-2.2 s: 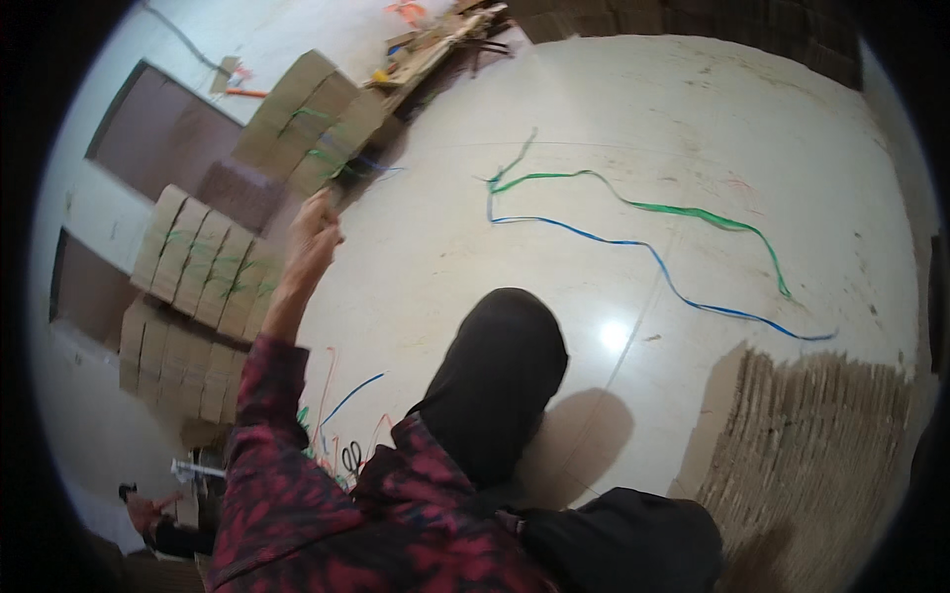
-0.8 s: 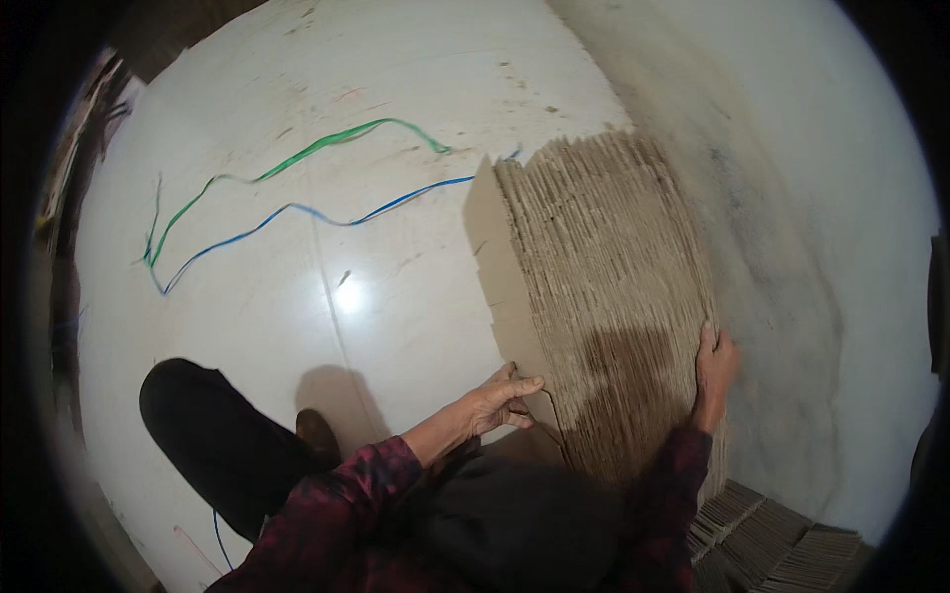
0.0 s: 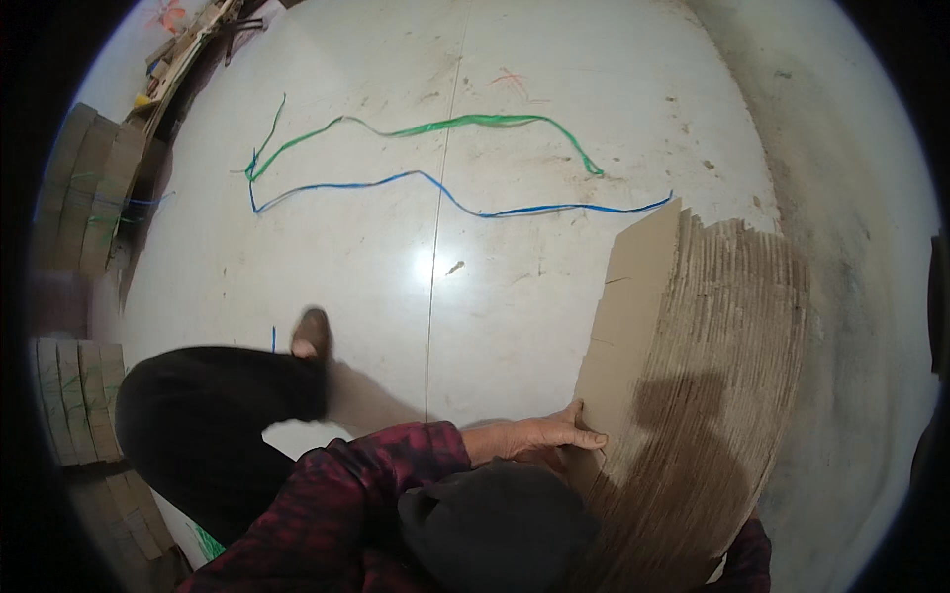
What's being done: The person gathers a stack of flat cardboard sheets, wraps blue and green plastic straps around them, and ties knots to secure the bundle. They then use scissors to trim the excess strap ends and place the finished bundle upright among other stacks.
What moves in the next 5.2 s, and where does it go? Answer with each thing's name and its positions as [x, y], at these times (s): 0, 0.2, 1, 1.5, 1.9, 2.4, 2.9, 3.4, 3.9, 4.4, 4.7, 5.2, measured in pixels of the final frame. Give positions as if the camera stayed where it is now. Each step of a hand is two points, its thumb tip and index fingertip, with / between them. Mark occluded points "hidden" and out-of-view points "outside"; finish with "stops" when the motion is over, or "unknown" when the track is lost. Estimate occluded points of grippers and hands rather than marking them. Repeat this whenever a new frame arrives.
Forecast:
stack of flat cardboard sheets: [690, 385] [693, 375] [474, 120] [406, 142] [381, 154] [315, 174] [353, 150] [337, 144] [320, 133] stops
blue plastic strap: [430, 178] [430, 178] [430, 178] [430, 178] [430, 178] [430, 178] [430, 178] [491, 207] [426, 138] [290, 122] [247, 34] [276, 132]
left hand: [610, 436]/[578, 408] [598, 426]/[575, 398] [400, 150]/[432, 147] [393, 155]/[412, 152] [357, 139]/[386, 143] [318, 63]/[333, 42] [338, 76]/[343, 41] [326, 80]/[333, 44] [334, 80]/[341, 42] [349, 85]/[365, 43] [346, 81]/[360, 44] [327, 179]/[322, 187]
right hand: [755, 462]/[738, 448] [757, 471]/[743, 457] outside/[709, 21] [381, 30]/[430, 10] [375, 33]/[413, 16] [323, 38]/[348, 31] [544, 179]/[554, 171] [554, 154]/[544, 155] [437, 72]/[435, 80] [390, 60]/[391, 76] [263, 57]/[269, 70] [281, 141]/[279, 143]

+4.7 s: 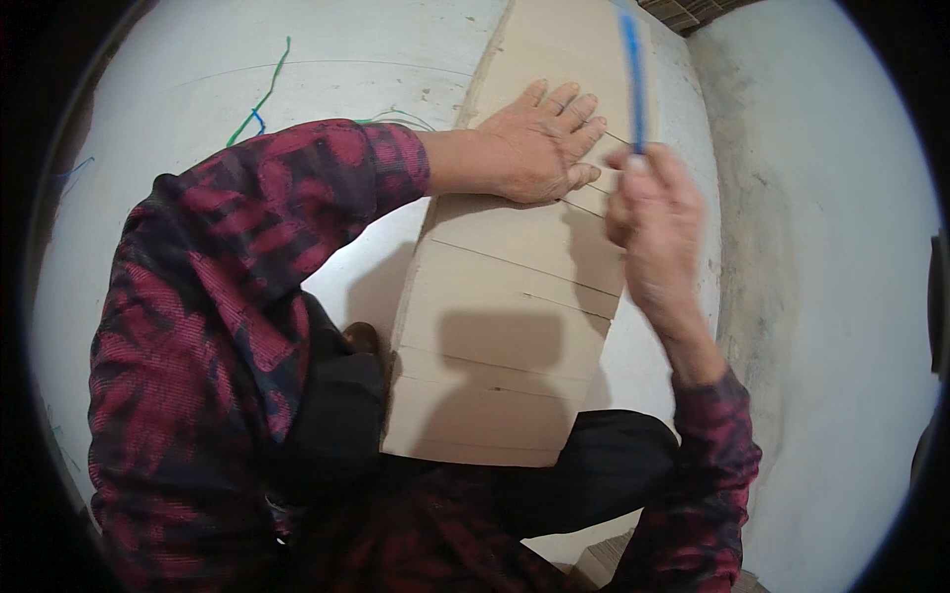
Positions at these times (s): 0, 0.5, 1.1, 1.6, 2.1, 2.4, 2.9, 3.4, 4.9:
blue plastic strap: [637, 104] [486, 184] [480, 211] [478, 182] [527, 171] [534, 179] [512, 203] [504, 204] [476, 190]
left hand: [587, 165]/[598, 119] [390, 190]/[389, 202] [415, 161]/[426, 171] [419, 151]/[426, 162] [475, 180]/[492, 159] [472, 166]/[491, 169] [465, 201]/[493, 190] [460, 178]/[462, 173] [451, 160]/[465, 163]
right hand: [641, 164]/[619, 170] [506, 206]/[507, 210] [504, 212]/[499, 201] [479, 195]/[476, 187] [475, 185]/[472, 180] [482, 188]/[484, 192] [524, 172]/[503, 174] [544, 217]/[543, 198] [459, 206]/[456, 202]

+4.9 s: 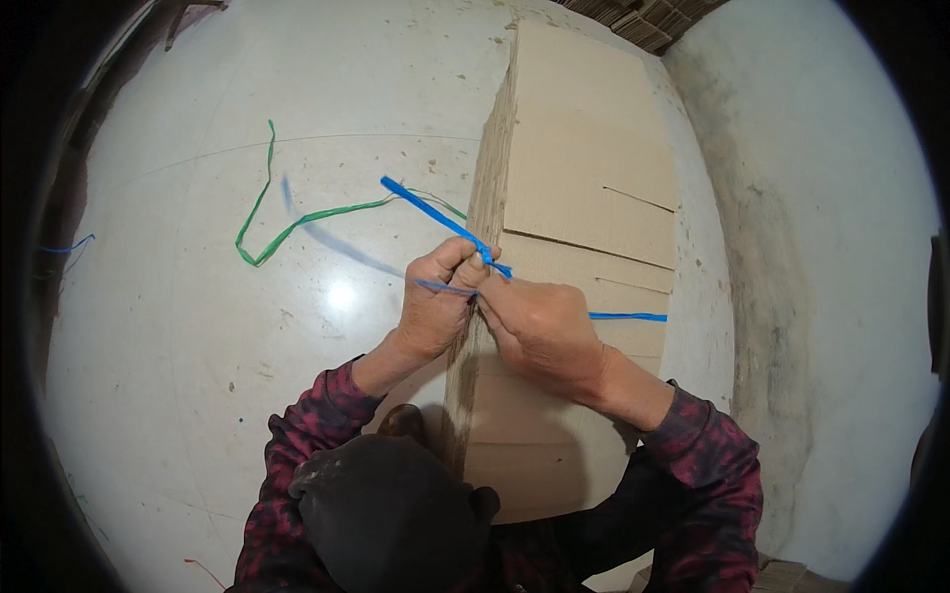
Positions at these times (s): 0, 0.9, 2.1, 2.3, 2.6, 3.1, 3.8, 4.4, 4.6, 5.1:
blue plastic strap: [497, 267] [494, 266] [505, 282] [504, 287] [497, 285] [505, 289] [499, 286] [524, 290] [516, 272] [517, 280]
left hand: [485, 256]/[495, 254] [490, 270]/[499, 285] [496, 268]/[498, 283] [496, 274]/[494, 287] [498, 273]/[503, 280] [491, 277]/[495, 290] [491, 274]/[500, 280] [504, 286]/[506, 290] [508, 271]/[499, 274] [494, 295]/[471, 301]
right hand: [501, 305]/[497, 303] [497, 297]/[511, 282] [569, 214]/[538, 228] [508, 218]/[489, 208] [517, 229]/[495, 214] [540, 283]/[517, 252] [533, 306]/[538, 299] [534, 275]/[517, 272] [523, 283]/[500, 277] [545, 274]/[556, 290]

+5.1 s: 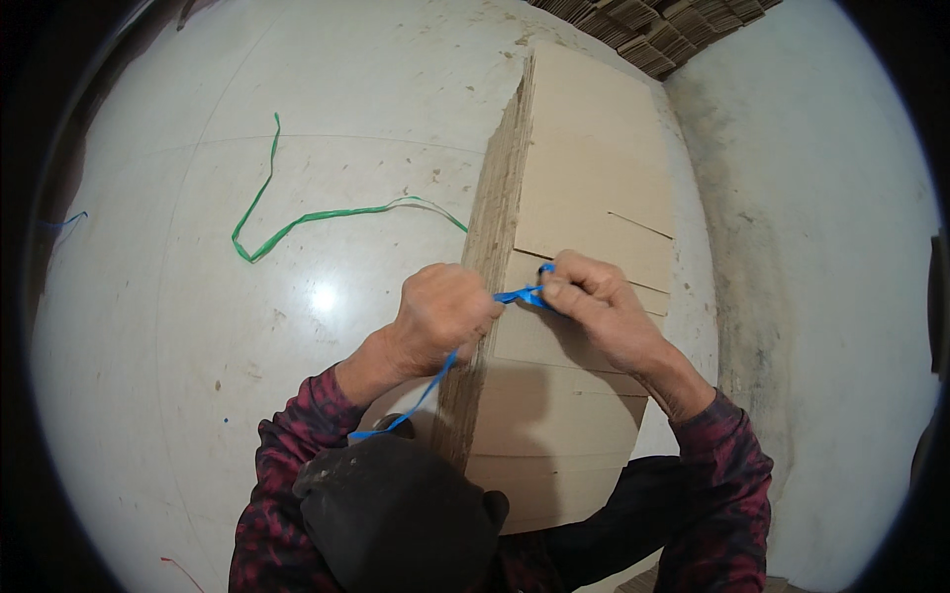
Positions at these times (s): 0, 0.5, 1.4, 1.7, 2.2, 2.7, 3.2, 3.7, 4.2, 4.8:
blue plastic strap: [520, 295] [483, 302] [495, 284] [514, 294] [518, 287] [679, 260] [505, 282] [487, 278] [491, 273] [494, 267]
left hand: [495, 309]/[473, 313] [464, 298]/[462, 328] [385, 199]/[382, 242] [459, 292]/[467, 299] [484, 258]/[491, 271] [503, 292]/[511, 273] [488, 246]/[499, 267] [476, 267]/[477, 263] [479, 269]/[474, 268] [497, 268]/[487, 256]
right hand: [549, 291]/[557, 307] [520, 290]/[512, 307] [548, 279]/[561, 281] [548, 246]/[559, 266] [535, 244]/[545, 258] [443, 252]/[463, 226] [532, 340]/[525, 323] [502, 273]/[511, 270] [504, 272]/[512, 273] [515, 274]/[518, 272]

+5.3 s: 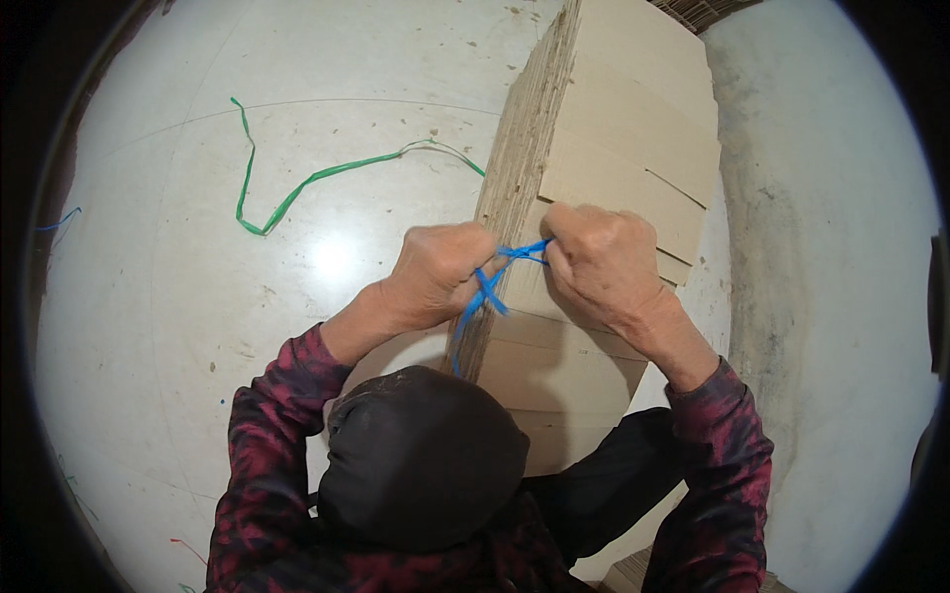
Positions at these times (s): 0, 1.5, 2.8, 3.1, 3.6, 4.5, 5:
blue plastic strap: [512, 254] [538, 270] stops
green plastic strap: [344, 166] [551, 197] [638, 196] [678, 159] [713, 209] [481, 165] [460, 163]
left hand: [500, 265]/[472, 262] [620, 192]/[633, 139] [625, 192]/[635, 143] [637, 202]/[645, 151] [646, 205]/[651, 158] [438, 170]/[447, 182] [404, 172]/[401, 179]
right hand: [554, 248]/[566, 250] [610, 214]/[611, 202] [711, 177]/[694, 171] [716, 162]/[699, 164] [789, 164]/[778, 165] [575, 112]/[575, 120] [541, 116]/[561, 126]

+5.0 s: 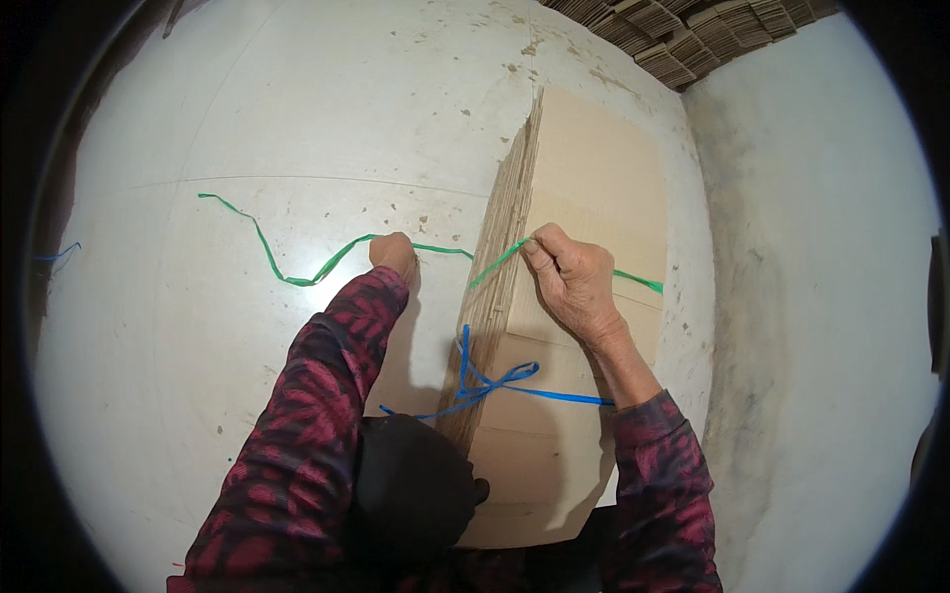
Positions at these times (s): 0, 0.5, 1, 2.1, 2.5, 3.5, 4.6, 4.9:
green plastic strap: [453, 251] [451, 256] [490, 258] [502, 242] [537, 239] [539, 240] [511, 227] [523, 238]
left hand: [402, 245]/[399, 251] [397, 239]/[406, 250] [430, 222]/[432, 225] [510, 211]/[513, 232] [540, 252]/[532, 247] [543, 243]/[525, 265] [488, 241]/[489, 236] [519, 266]/[514, 264]
right hand: [524, 246]/[542, 255] [532, 252]/[548, 259] [536, 255]/[550, 261] [527, 251]/[538, 256] [539, 240]/[541, 249] [535, 256]/[532, 237] [525, 244]/[531, 244] [537, 243]/[536, 250]

